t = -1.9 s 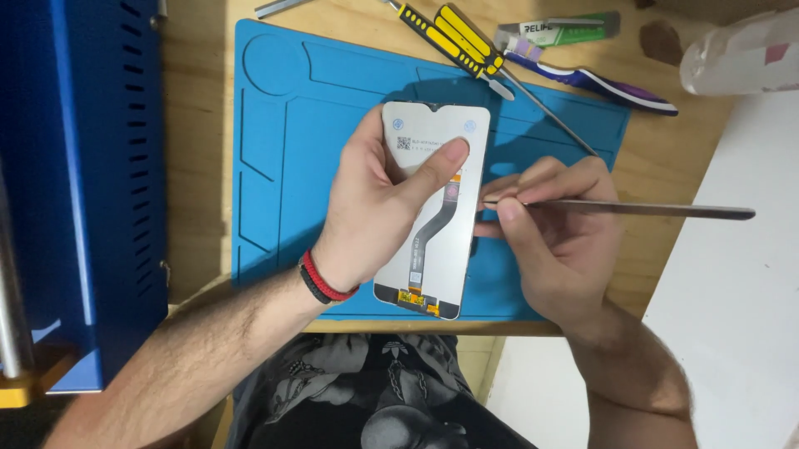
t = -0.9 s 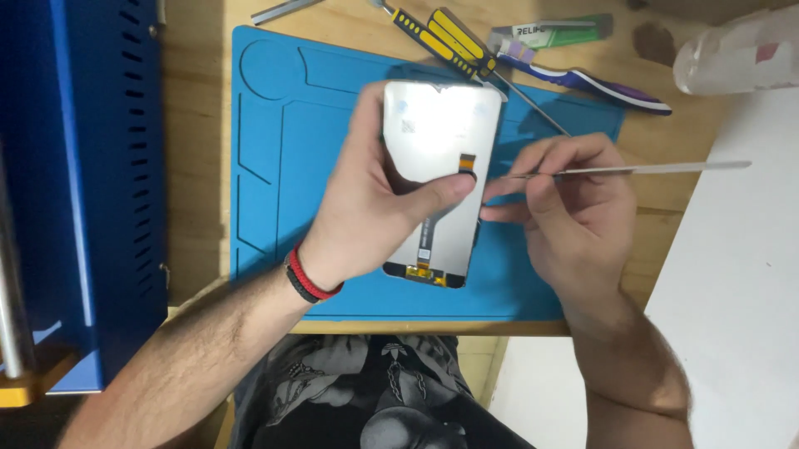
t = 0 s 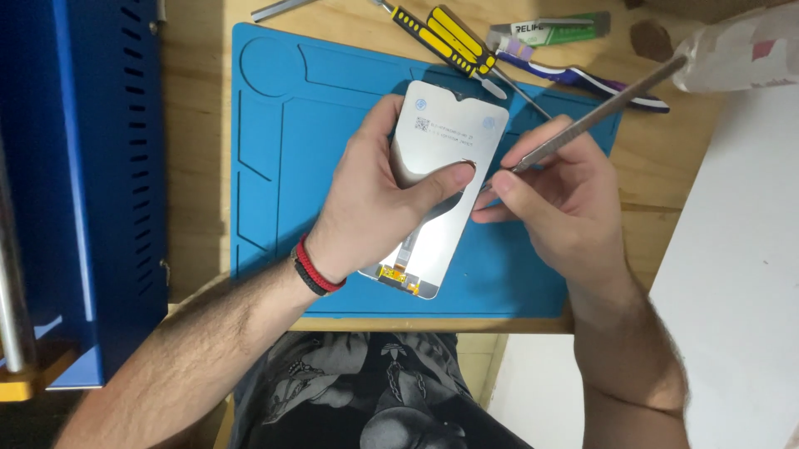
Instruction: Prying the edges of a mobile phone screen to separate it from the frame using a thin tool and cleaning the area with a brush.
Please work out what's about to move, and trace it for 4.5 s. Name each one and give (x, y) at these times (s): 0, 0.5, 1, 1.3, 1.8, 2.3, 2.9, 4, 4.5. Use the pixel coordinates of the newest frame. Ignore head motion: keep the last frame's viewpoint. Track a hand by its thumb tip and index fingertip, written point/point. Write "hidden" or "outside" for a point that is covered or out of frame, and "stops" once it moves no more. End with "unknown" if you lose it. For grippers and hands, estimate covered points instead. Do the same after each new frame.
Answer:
metal scalpel: (583, 123) (542, 145) (586, 125) (550, 146) (543, 156) (553, 158) (531, 181) (608, 85) (589, 95)
left hand: (469, 170)/(439, 123) (467, 166)/(439, 116) (467, 168)/(440, 120) (464, 163)/(437, 115) (463, 160)/(435, 113) (462, 157)/(431, 112) (454, 148)/(423, 102) (474, 180)/(447, 131) (471, 173)/(444, 120)
right hand: (498, 176)/(507, 164) (471, 212)/(474, 199) (494, 179)/(504, 169) (475, 214)/(479, 199) (466, 224)/(472, 212) (469, 221)/(480, 210) (451, 252)/(462, 248) (543, 101)/(547, 103) (510, 134)/(525, 132)

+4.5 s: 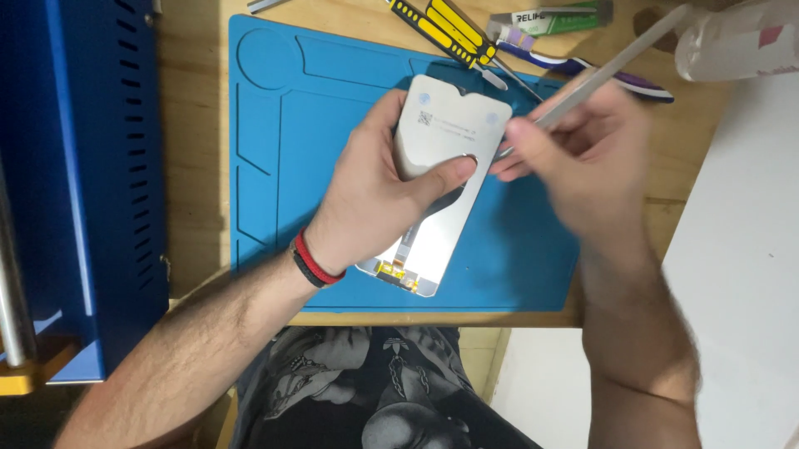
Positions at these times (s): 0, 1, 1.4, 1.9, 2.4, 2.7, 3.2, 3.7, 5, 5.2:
metal scalpel: (592, 84) (609, 82) (622, 77) (617, 74) (612, 80) (582, 99) (589, 98) (571, 122) (535, 162) (487, 207)
left hand: (472, 164)/(444, 111) (473, 173)/(446, 128) (474, 176)/(450, 128) (475, 181)/(457, 132) (474, 180)/(453, 135) (475, 179)/(453, 126) (475, 177)/(453, 129) (469, 170)/(445, 121) (467, 164)/(440, 111) (463, 151)/(432, 107)
right hand: (511, 125)/(526, 123) (529, 112)/(543, 114) (546, 100)/(557, 115) (548, 94)/(561, 111) (532, 108)/(548, 120) (503, 137)/(527, 149) (513, 130)/(532, 142) (496, 152)/(518, 163) (466, 198)/(493, 213) (435, 252)/(457, 254)

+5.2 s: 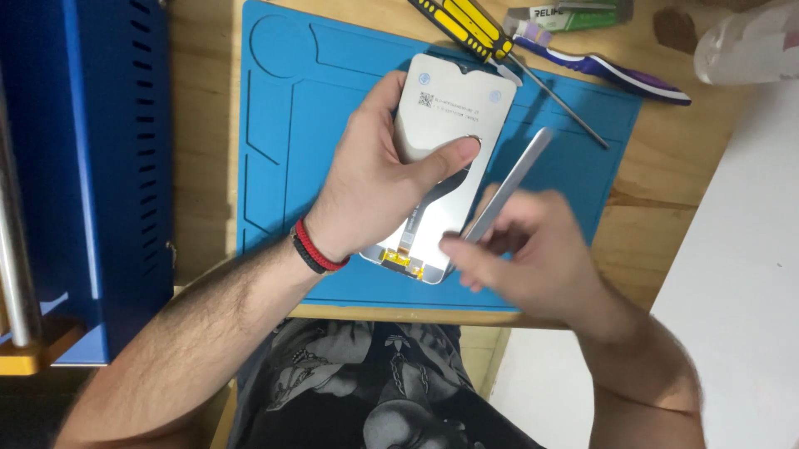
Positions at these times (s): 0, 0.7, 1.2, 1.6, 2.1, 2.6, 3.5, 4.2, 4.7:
phone screen with white backing and flex cable: (437, 170) (427, 160) (403, 122) (419, 145) (346, 149) (538, 227) (479, 237) stops
metal scalpel: (497, 203) (701, 133) (491, 188) (479, 197) (501, 125) (579, 119) (684, 96) (734, 104) (720, 93)
left hand: (476, 145)/(445, 100) (459, 124)/(433, 76) (417, 79)/(381, 46) (439, 100)/(415, 59) (386, 151)/(256, 150) (521, 321)/(536, 333) (516, 201)/(529, 187) (515, 195)/(528, 186) (513, 197)/(520, 192)
right hand: (443, 248)/(465, 251) (607, 124)/(616, 136) (447, 249)/(461, 236) (464, 262)/(449, 265) (535, 173)/(474, 209) (568, 216)/(570, 215) (541, 186)/(545, 174) (549, 181)/(559, 185) (547, 183)/(560, 188)

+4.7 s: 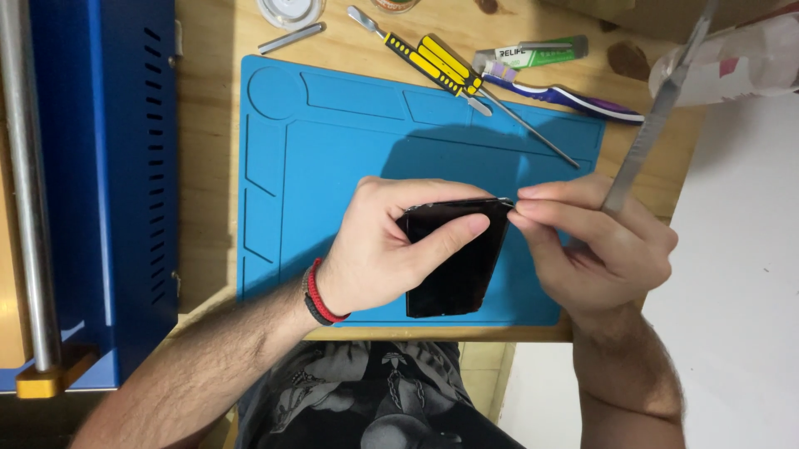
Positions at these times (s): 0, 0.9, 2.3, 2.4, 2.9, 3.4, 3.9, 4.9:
phone screen with white backing and flex cable: (453, 257) (448, 275) (447, 274) (447, 274) (449, 277) (450, 278) (448, 277) (454, 282)
metal scalpel: (654, 122) (511, 131) (531, 141) (536, 141) (592, 96) (537, 141) (528, 145) (550, 120)
left hand: (484, 218)/(491, 213) (482, 221)/(488, 216) (488, 225)/(494, 228) (486, 227)/(496, 227) (489, 230)/(494, 228) (491, 234)/(498, 232) (488, 227)/(493, 226) (496, 251)/(506, 242)
right hand: (516, 204)/(528, 208) (497, 193)/(494, 204) (505, 214)/(522, 217) (509, 213)/(520, 215) (567, 185)/(565, 194) (511, 209)/(519, 205) (509, 219)/(517, 210) (530, 192)/(530, 193)

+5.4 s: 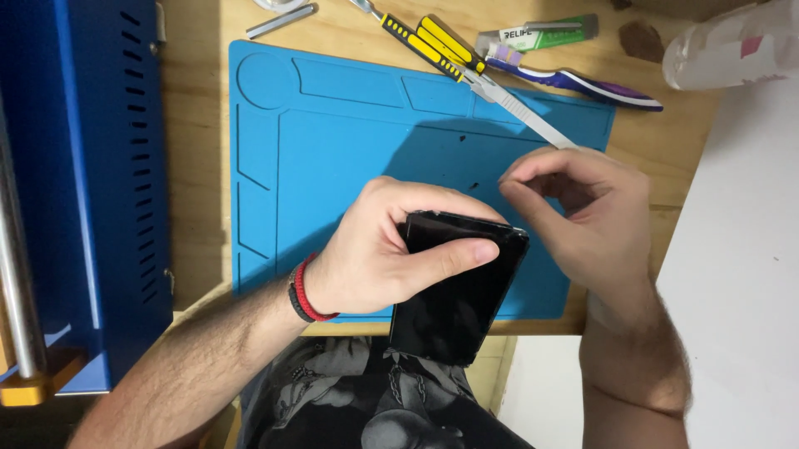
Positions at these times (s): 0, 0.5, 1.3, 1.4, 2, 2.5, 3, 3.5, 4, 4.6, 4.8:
phone screen with white backing and flex cable: (452, 288) (452, 291) (454, 289) (453, 289) (451, 288) (417, 286) (426, 235) (434, 228) (495, 238) (444, 130) (494, 152)
metal scalpel: (527, 116) (538, 112) (551, 125) (535, 130) (511, 146) (519, 131) (621, 139) (522, 217) (619, 245) (568, 200) (642, 184)
left hand: (494, 247)/(505, 236) (492, 251)/(504, 237) (493, 254)/(509, 237) (492, 252)/(508, 236) (495, 250)/(504, 238) (447, 211)/(458, 202) (442, 168)/(444, 158) (451, 176)/(455, 156) (413, 143)/(419, 206) (459, 202)/(444, 139) (324, 188)/(432, 136)
right hand: (505, 181)/(511, 186) (512, 167)/(510, 172) (624, 138)/(582, 226) (600, 141)/(580, 228) (524, 173)/(542, 118) (512, 132)/(476, 119) (601, 140)/(555, 103) (465, 244)/(483, 228) (576, 240)/(537, 235) (508, 220)/(523, 173) (578, 172)/(593, 140)

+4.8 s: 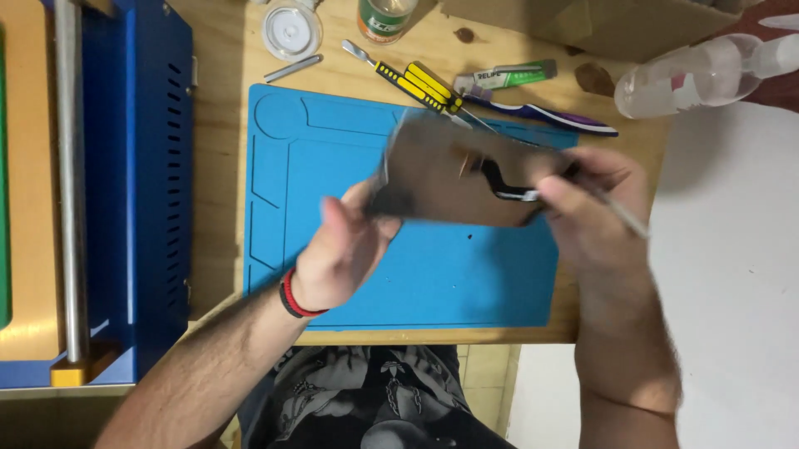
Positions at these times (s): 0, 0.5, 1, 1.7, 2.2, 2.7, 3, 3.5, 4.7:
phone screen with white backing and flex cable: (472, 171) (448, 261) (426, 250) (423, 251) (420, 259) stops
metal scalpel: (599, 196) (591, 206) (628, 183) (580, 162) (557, 147) (529, 152) (538, 162) (559, 161) (539, 167)
left hand: (331, 200)/(419, 158) (486, 277)/(482, 204) (470, 232)/(448, 169) (467, 218)/(438, 187) (466, 222)/(439, 197) (468, 222)/(442, 199) (465, 224)/(441, 200) (465, 225)/(446, 198) (463, 220)/(440, 194)
right hand: (546, 187)/(556, 160) (566, 181)/(542, 132) (592, 178)/(577, 166) (512, 193)/(541, 172) (490, 195)/(503, 190) (477, 210)/(498, 178) (495, 191)/(506, 184) (528, 176)/(536, 172) (506, 184)/(517, 181)

